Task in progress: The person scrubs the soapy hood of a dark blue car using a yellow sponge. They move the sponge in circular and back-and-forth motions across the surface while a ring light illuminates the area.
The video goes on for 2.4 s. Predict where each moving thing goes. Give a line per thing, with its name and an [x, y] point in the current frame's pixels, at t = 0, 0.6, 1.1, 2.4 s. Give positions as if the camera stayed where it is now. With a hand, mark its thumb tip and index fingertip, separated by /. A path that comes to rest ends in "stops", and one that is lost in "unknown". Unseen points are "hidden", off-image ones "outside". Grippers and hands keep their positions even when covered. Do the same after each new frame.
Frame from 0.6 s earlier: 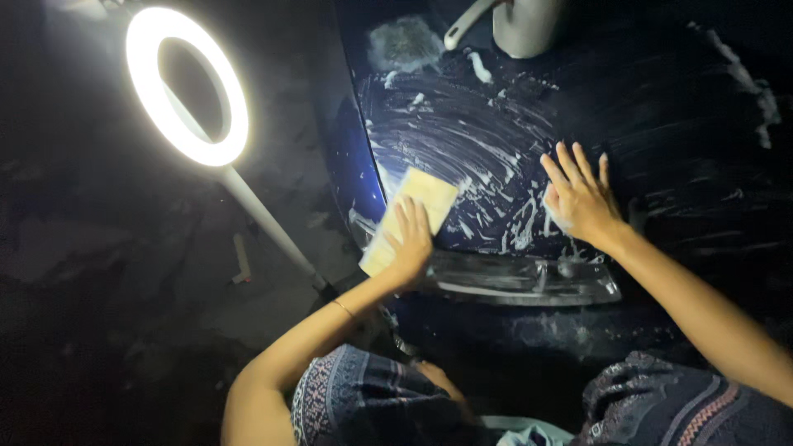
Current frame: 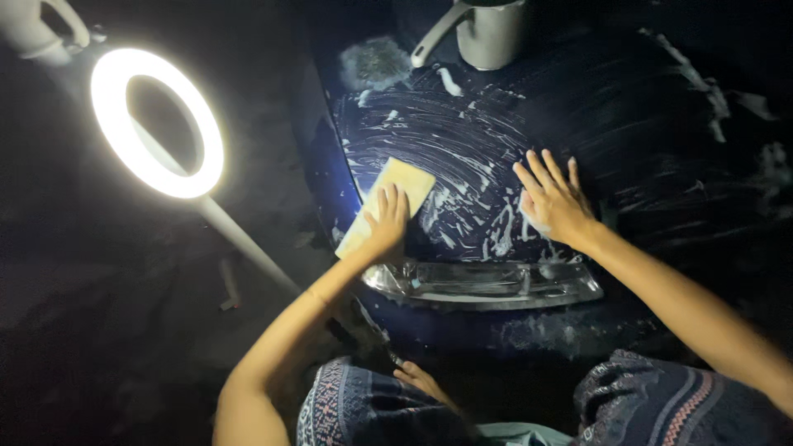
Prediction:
yellow sponge: [385, 211] [470, 164] [449, 157] [462, 128]
left hand: [399, 214]/[406, 192] [490, 153]/[476, 141] [470, 156]/[467, 124] [485, 130]/[482, 102]
right hand: [525, 194]/[515, 166] [540, 213]/[526, 177] [546, 211]/[530, 177] [570, 180]/[552, 138]

